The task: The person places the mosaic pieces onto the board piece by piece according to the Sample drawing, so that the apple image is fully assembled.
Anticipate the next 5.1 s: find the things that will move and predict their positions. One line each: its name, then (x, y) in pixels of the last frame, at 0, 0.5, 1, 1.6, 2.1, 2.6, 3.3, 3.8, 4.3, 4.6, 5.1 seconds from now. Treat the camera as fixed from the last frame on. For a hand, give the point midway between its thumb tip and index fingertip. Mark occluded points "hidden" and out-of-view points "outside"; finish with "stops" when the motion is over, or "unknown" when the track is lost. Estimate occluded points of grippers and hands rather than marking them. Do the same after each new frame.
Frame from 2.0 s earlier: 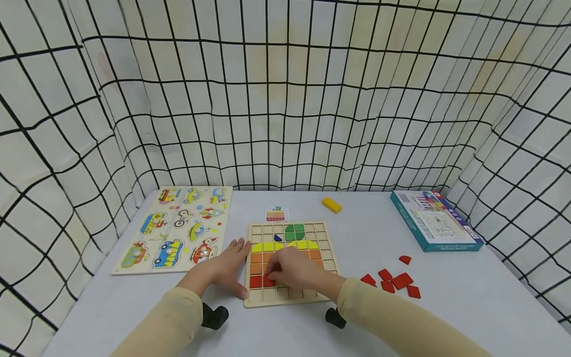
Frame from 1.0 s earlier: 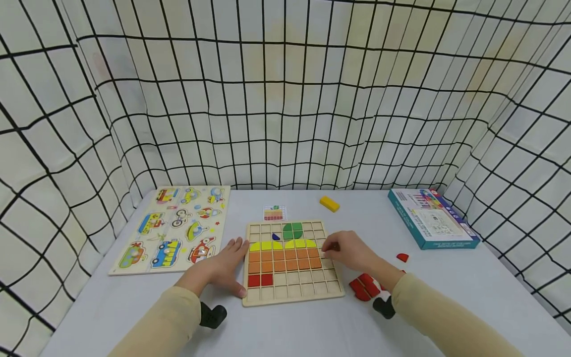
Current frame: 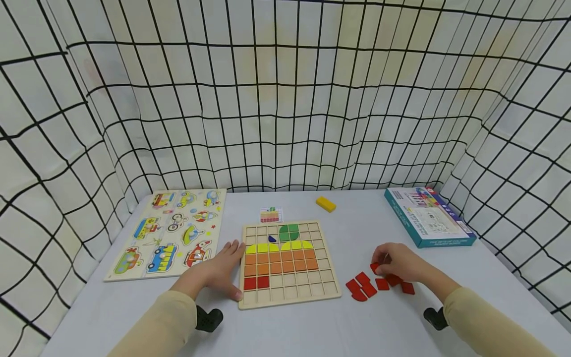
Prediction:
red square mosaic tile: (376, 268) (349, 260) (289, 273) (277, 281) stops
red square mosaic tile: (353, 286) (353, 286) hidden hidden hidden hidden (353, 285) (354, 283) (325, 276) (296, 277) (289, 279)
right hand: (361, 268) (337, 258) (279, 270) (264, 276) (264, 277) (276, 268) (337, 284) (339, 283) (312, 273) (285, 274) (276, 275)

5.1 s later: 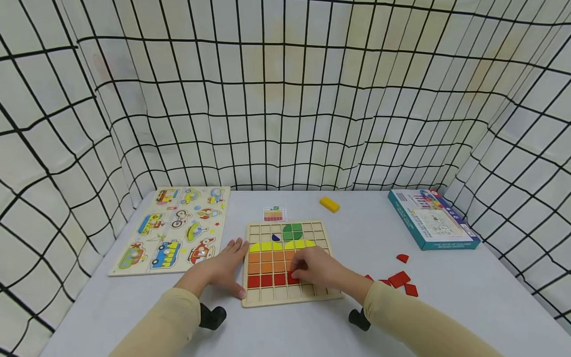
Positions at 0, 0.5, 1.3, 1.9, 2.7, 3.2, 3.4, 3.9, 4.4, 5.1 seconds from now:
red square mosaic tile: (368, 279) (368, 279) (368, 279) (365, 279) (331, 272) (306, 276) stops
right hand: (279, 274) (280, 275) (342, 268) (351, 277) (321, 269) (294, 272) (293, 272) (294, 275) (305, 269) (357, 288)

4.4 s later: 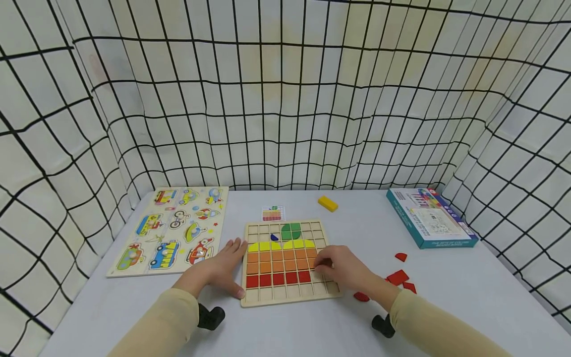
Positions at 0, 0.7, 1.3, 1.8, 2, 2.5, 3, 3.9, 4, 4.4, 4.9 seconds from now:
red square mosaic tile: hidden (372, 291) (371, 287) (325, 272) (318, 274) stops
red quarter-circle mosaic tile: (361, 297) (361, 297) (361, 297) (361, 297) (361, 297) (361, 297) (361, 297) (360, 295) (360, 295) (358, 292) (305, 285)
right hand: (304, 268) (356, 287) (357, 285) (315, 269) (306, 270) (304, 271) (305, 272) (346, 293) (347, 296) (344, 291) (296, 281)

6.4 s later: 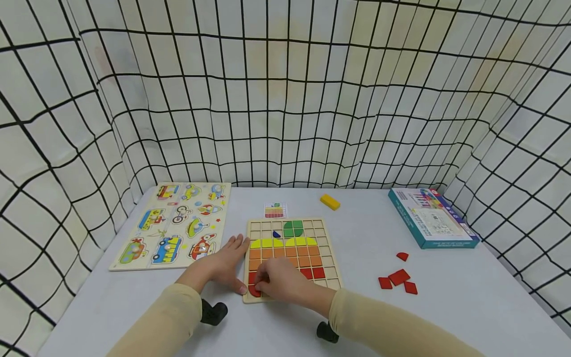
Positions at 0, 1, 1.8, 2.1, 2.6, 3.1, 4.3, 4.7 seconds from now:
red square mosaic tile: (385, 283) (385, 283) (384, 282) (379, 282) (331, 272) (280, 285) (268, 289) (268, 289)
right hand: (245, 286) (291, 275) (369, 281) (366, 279) (320, 269) (270, 280) (256, 285) (299, 269)

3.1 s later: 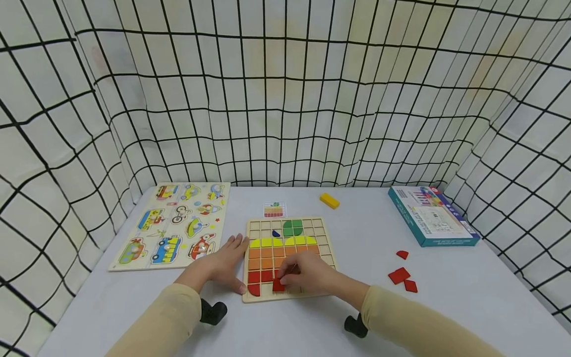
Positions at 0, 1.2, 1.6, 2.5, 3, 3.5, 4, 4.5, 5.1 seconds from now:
red square mosaic tile: (279, 285) (268, 289) stops
red square mosaic tile: (396, 277) (396, 277) (396, 277) (395, 276) (371, 268) (308, 273) (281, 287) stops
right hand: (269, 279) (256, 284) (299, 268) (378, 277) (358, 267) (300, 268) (270, 282) (269, 284) (295, 272)

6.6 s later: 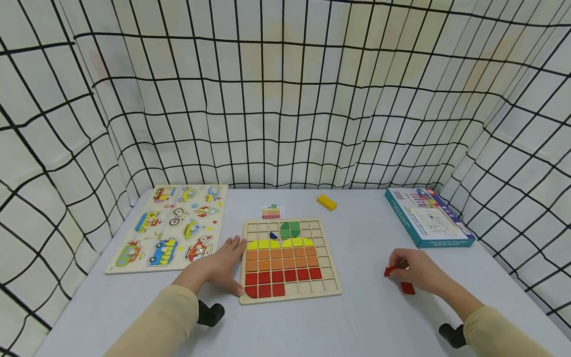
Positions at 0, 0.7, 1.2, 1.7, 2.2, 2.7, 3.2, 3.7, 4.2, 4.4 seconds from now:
red square mosaic tile: (390, 272) (307, 277) (292, 287) stops
red square mosaic tile: (408, 288) (408, 288) (408, 288) (408, 288) (408, 288) (408, 288) (407, 288) (404, 287) (356, 274) (332, 275)
right hand: (377, 271) (298, 273) (282, 284) (281, 285) (299, 275) (364, 268) (394, 285) (390, 285) (345, 273) (322, 272)

